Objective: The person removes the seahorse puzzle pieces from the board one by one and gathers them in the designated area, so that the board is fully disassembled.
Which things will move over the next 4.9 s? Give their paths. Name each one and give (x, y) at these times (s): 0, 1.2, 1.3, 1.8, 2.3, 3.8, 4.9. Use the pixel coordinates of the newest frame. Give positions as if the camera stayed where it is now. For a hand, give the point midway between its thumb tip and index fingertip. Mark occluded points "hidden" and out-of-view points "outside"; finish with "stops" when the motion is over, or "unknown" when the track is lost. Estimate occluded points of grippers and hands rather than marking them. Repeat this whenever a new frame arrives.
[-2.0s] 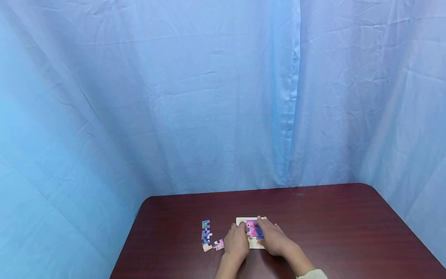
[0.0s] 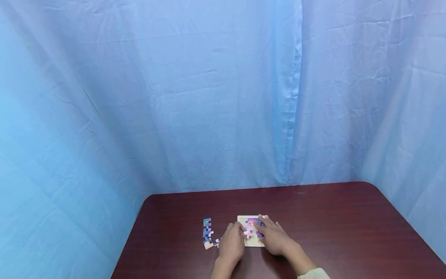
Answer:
pink seahorse body puzzle piece: (249, 232) (225, 229) (223, 229) (220, 230) stops
left hand: (248, 231) (225, 230) (223, 230) (220, 231) (218, 231) (259, 229) (259, 230)

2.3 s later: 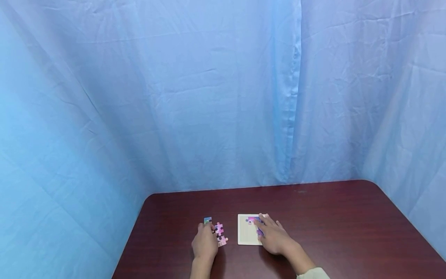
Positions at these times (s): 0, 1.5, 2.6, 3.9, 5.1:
blue and purple edge puzzle piece: (259, 231) (259, 229) (259, 230) (243, 226) (225, 220)
left hand: (219, 230) (260, 228) (259, 229) (244, 226) (226, 218)

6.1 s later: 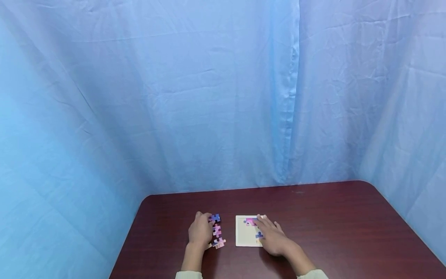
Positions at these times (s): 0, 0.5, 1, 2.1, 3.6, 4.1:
left hand: (216, 216) (216, 216) (215, 216) (244, 230) (263, 233) (262, 235)

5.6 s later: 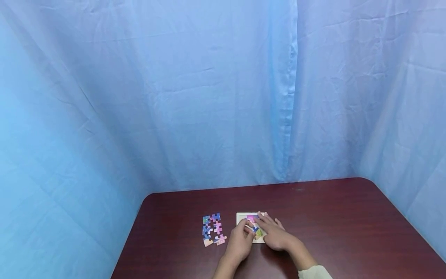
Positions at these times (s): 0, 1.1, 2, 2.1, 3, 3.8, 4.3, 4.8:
yellow and blue corner puzzle piece: (258, 231) (232, 233) (232, 236) (232, 236) hidden hidden hidden hidden
left hand: (257, 228) (234, 227) (233, 229) (233, 229) (248, 226) (252, 225) (252, 227) (250, 222)

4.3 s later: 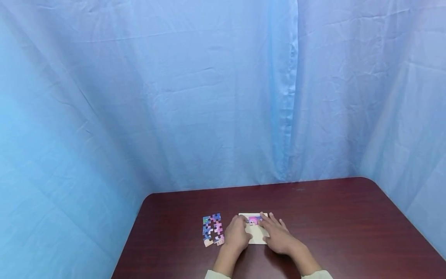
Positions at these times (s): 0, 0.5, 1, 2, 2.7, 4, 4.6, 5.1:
pink seahorse head puzzle piece: (253, 220) (253, 221) (253, 220) (230, 221) (230, 225) stops
left hand: (252, 227) (250, 222) (250, 220) (227, 220) (226, 222) (259, 228) stops

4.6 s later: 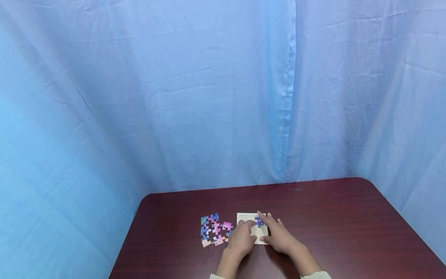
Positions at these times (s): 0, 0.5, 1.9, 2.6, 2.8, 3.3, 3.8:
blue corner puzzle piece: (259, 222) (259, 226) (259, 230) (254, 229) (247, 225) (232, 218) (226, 215)
left hand: (258, 227) (258, 227) (260, 230) (254, 227) (247, 223) (234, 215) (228, 210)

